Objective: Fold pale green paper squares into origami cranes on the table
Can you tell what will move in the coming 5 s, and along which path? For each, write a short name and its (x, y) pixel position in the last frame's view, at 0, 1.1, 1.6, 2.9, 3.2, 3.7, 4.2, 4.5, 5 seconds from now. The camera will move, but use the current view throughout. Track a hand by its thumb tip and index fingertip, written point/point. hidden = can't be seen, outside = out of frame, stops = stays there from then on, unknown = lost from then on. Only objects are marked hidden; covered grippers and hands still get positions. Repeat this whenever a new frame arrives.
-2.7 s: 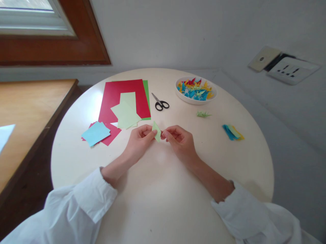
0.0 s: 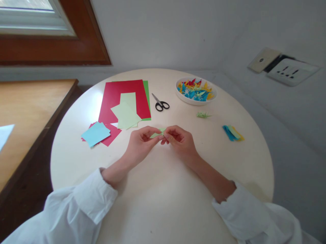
left hand: (163, 136)/(161, 135) (164, 135)/(161, 134) (165, 135)/(161, 134) (164, 135)/(161, 135) (165, 135)/(162, 135) (164, 135)/(157, 133) (164, 133)/(163, 137) (161, 134)/(159, 141) (159, 132)/(155, 141)
right hand: (163, 134)/(165, 136) (164, 133)/(165, 135) (164, 132)/(165, 134) (164, 132)/(165, 135) (164, 132)/(164, 134) (162, 133)/(164, 134) (162, 136)/(162, 137) (162, 135)/(165, 135) (163, 131)/(170, 128)

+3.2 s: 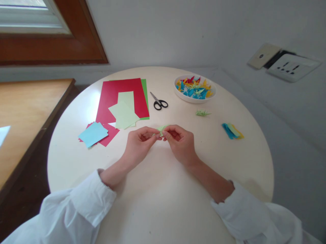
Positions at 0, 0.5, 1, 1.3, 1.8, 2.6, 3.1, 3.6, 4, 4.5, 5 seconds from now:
pale green partly folded origami paper: (160, 130) (159, 131) (159, 133) (159, 132) (160, 131) (164, 139) (163, 138) (163, 132) (160, 133) stops
left hand: (164, 135)/(160, 134) (162, 134)/(156, 132) (162, 133)/(161, 137) (160, 133)/(157, 141) (158, 132)/(154, 141) (165, 135)/(160, 148) (165, 136)/(160, 147) (162, 131)/(155, 143) (161, 134)/(158, 143) (160, 134)/(160, 133) (161, 135)/(160, 130)
right hand: (162, 132)/(163, 134) (161, 133)/(162, 134) (161, 135)/(161, 136) (160, 134)/(164, 134) (162, 131)/(169, 128) (161, 131)/(170, 144) (162, 130)/(165, 145) (170, 125)/(169, 135) (161, 133)/(162, 130) (161, 135)/(164, 132) (162, 136)/(162, 130)

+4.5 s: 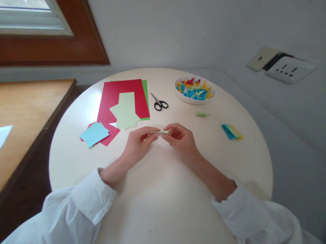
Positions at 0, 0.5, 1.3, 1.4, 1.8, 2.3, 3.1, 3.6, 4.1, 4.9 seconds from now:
left hand: (160, 134)/(160, 133) (161, 135)/(160, 130) (162, 135)/(159, 132) (162, 135)/(160, 131) (163, 134)/(160, 131) (162, 132)/(159, 133) (161, 132)/(158, 133) (161, 133)/(159, 135) (161, 134)/(157, 136) (159, 133)/(151, 134)

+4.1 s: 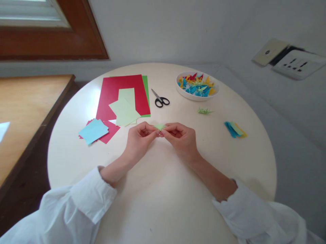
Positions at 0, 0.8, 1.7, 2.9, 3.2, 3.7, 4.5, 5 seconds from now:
left hand: (162, 131)/(158, 134) (160, 131)/(152, 132) (163, 131)/(162, 132) (163, 130)/(161, 126) (163, 131)/(160, 130) (163, 130)/(159, 130) (162, 128)/(159, 131) (159, 127)/(158, 132)
right hand: (161, 132)/(163, 132) (160, 132)/(168, 131) (161, 132)/(169, 130) (161, 130)/(167, 126) (160, 132)/(166, 127) (161, 133)/(164, 125) (163, 128)/(164, 131) (158, 135)/(163, 125)

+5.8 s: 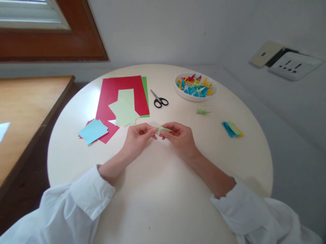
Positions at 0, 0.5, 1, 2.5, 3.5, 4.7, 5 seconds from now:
pale green partly folded origami paper: (161, 129) (158, 127) (157, 130) (160, 135) (155, 134) (159, 130) (158, 131)
left hand: (159, 129)/(157, 135) (163, 131)/(161, 132) (158, 128)/(156, 134) (162, 132)/(161, 124) (158, 132)/(159, 133) (159, 131)/(161, 129) (160, 134)/(162, 131)

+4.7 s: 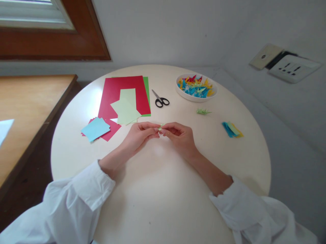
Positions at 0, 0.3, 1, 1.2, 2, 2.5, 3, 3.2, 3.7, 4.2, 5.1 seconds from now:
left hand: (160, 129)/(162, 127) (160, 133)/(163, 129) (163, 130)/(161, 132) (162, 130)/(160, 132) (159, 123)/(158, 121) (162, 127)/(158, 129) (162, 127)/(158, 129) (162, 127)/(157, 129) (163, 131)/(158, 128) (165, 135)/(161, 130) (160, 131)/(159, 135)
right hand: (160, 131)/(163, 130) (162, 129)/(162, 130) (162, 128)/(164, 130) (163, 127)/(163, 129) (163, 129)/(163, 130) (160, 130)/(161, 131) (159, 130)/(163, 130) (159, 129)/(164, 129) (161, 129)/(166, 122) (160, 130)/(164, 122) (161, 129)/(163, 121)

